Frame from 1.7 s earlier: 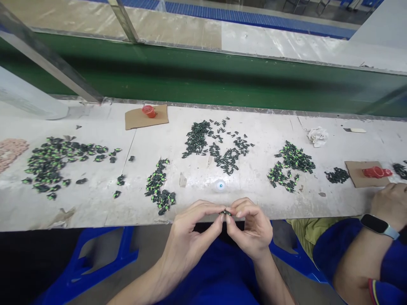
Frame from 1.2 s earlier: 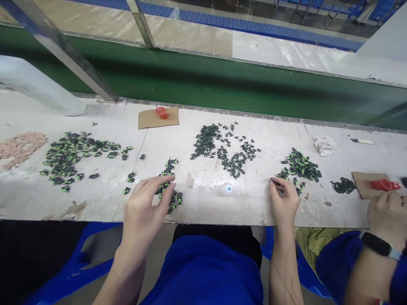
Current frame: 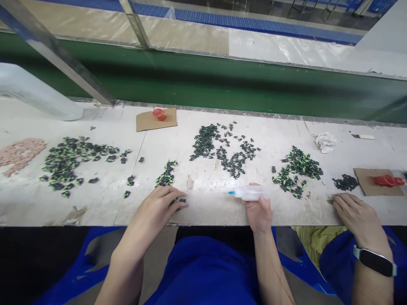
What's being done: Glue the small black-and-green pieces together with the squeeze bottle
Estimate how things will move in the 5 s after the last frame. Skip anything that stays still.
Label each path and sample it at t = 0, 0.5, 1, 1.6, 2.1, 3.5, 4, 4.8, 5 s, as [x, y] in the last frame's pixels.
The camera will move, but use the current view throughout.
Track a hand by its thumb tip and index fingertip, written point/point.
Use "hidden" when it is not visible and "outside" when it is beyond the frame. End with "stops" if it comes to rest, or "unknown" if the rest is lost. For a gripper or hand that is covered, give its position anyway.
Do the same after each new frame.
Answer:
small squeeze bottle with blue tip: [249, 193] [250, 193] [237, 192] [234, 192] [233, 192] [241, 192] [226, 190] [220, 185] [220, 185]
black-and-green piece: [182, 200] [196, 197] [210, 194] [210, 193] [211, 194] [210, 194] [210, 195] [203, 201] [209, 205]
left hand: [184, 198]/[187, 197] [208, 192]/[210, 195] [208, 194]/[209, 191] [208, 194]/[207, 184] [208, 194]/[207, 185] [208, 194]/[208, 185] [206, 194]/[210, 193] [201, 204]/[205, 200] [206, 208]/[209, 205]
right hand: [257, 194]/[248, 186] [250, 193]/[248, 186] [235, 189]/[233, 191] [232, 188]/[231, 194] [232, 188]/[231, 194] [240, 188]/[238, 190] [219, 194]/[234, 190] [243, 172]/[238, 172] [250, 180]/[241, 176]

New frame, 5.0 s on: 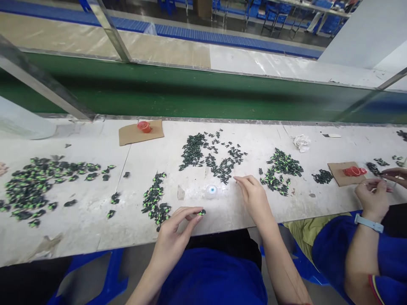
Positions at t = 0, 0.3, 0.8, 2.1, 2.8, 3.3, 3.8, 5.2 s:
small squeeze bottle with blue tip: [212, 191] [212, 191] [212, 191] [212, 191] [212, 191] [212, 191] [212, 191] [225, 193]
black-and-green piece: [202, 213] [213, 211] [217, 212] [220, 213] [227, 215] [224, 218] hidden hidden
tiny dark plastic part: [236, 180] [235, 201] [229, 211] [223, 213] hidden hidden hidden hidden
left hand: [199, 215]/[202, 212] [212, 215]/[214, 211] [217, 214]/[218, 211] [216, 217]/[219, 210] [223, 218]/[225, 207] [214, 217]/[223, 207] [158, 191]/[164, 189] [197, 198]/[199, 197]
right hand: [239, 183]/[231, 181] [238, 203]/[230, 198] [231, 208]/[227, 208] [226, 218]/[224, 209] [228, 218]/[234, 212] [224, 222]/[227, 212] [253, 187]/[264, 173] [225, 190]/[224, 195]

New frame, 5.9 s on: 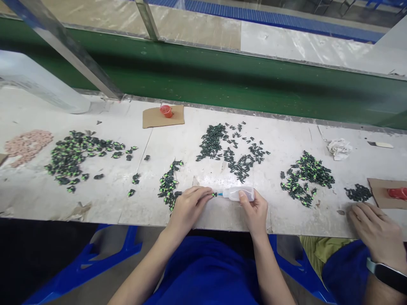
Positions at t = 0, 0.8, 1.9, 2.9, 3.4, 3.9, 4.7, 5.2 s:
black-and-green piece: [214, 194] [215, 194] [215, 196] [220, 209] [237, 224] [241, 222] [247, 237] [244, 229]
tiny dark plastic part: hidden hidden hidden [268, 194] [240, 222] hidden hidden hidden
left hand: [211, 194]/[214, 193] [211, 194]/[213, 194] [212, 194]/[216, 195] [217, 210]/[222, 209] [232, 224]/[242, 226] [236, 229]/[244, 229] [242, 239]/[253, 240] [239, 232]/[247, 231]
right hand: [239, 192]/[238, 198] [241, 192]/[239, 198] [229, 201]/[237, 191] [266, 199]/[262, 195] [239, 225]/[239, 220] [240, 223]/[242, 221] [245, 235]/[253, 240] [245, 232]/[248, 229]

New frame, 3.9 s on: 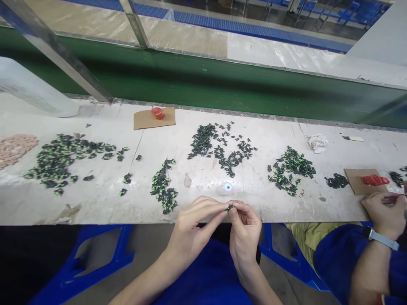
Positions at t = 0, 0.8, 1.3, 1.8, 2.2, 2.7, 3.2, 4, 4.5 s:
small squeeze bottle with blue tip: [227, 188] [227, 188] [227, 188] [227, 188] [227, 188] [227, 188] [227, 188] [225, 188] [238, 188]
black-and-green piece: [230, 207] [235, 218] [233, 212] [233, 215] [234, 214] [229, 217] [233, 210] hidden hidden
black-and-green piece: hidden hidden hidden hidden hidden hidden hidden [179, 189] [204, 191]
left hand: [226, 212]/[232, 211] [230, 220]/[240, 218] [228, 215]/[235, 213] [228, 215]/[239, 213] [229, 214]/[240, 211] [224, 213]/[235, 214] [223, 211]/[235, 210] [180, 188]/[184, 191] [201, 191]/[205, 191]
right hand: [229, 207]/[231, 207] [234, 218]/[240, 220] [235, 217]/[236, 212] [233, 218]/[238, 207] [235, 214]/[246, 201] [231, 217]/[234, 211] [238, 207]/[243, 207] [223, 194]/[229, 188] [238, 189]/[236, 189]

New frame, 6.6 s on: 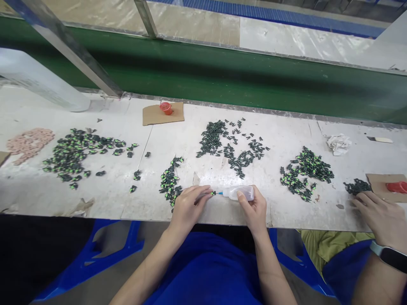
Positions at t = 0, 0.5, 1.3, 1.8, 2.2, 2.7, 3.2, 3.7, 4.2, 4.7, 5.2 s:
black-and-green piece: [213, 193] [214, 194] [216, 192] [224, 200] [230, 208] [232, 212] [233, 216] [239, 215] [240, 220] hidden hidden
left hand: [209, 192]/[212, 190] [212, 194]/[214, 191] [214, 194]/[216, 194] [221, 201]/[225, 198] [228, 208]/[233, 206] [229, 212]/[235, 211] [231, 216]/[237, 216] [236, 219]/[242, 214] [240, 225]/[247, 221] [182, 191]/[187, 188] [195, 188]/[201, 186]
right hand: [238, 192]/[242, 199] [230, 196]/[245, 193] [245, 178]/[243, 180] [253, 178]/[250, 182] [244, 213]/[239, 208] [237, 216]/[233, 211] [239, 219]/[233, 216] [242, 220]/[243, 205] [243, 224]/[243, 216] [286, 189]/[291, 182] [235, 196]/[239, 187]

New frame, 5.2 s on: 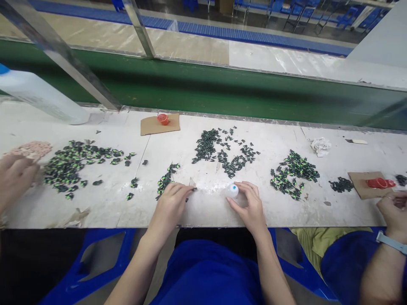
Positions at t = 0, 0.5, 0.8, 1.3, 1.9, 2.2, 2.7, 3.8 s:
small squeeze bottle with blue tip: [232, 191] [251, 194] [250, 192] [238, 193] [237, 192] [237, 192] [238, 193] [233, 191]
black-and-green piece: [193, 189] [213, 194] stops
left hand: [191, 191]/[197, 190] [209, 194]/[211, 193] [210, 195]/[213, 190] [211, 193]/[213, 190] [212, 193]/[214, 192] stops
right hand: [229, 198]/[233, 189] [248, 200]/[246, 189] [247, 195]/[246, 189] [239, 190]/[238, 197] [237, 189]/[236, 197] [238, 189]/[237, 197] [238, 189]/[237, 197] [225, 198]/[235, 186]

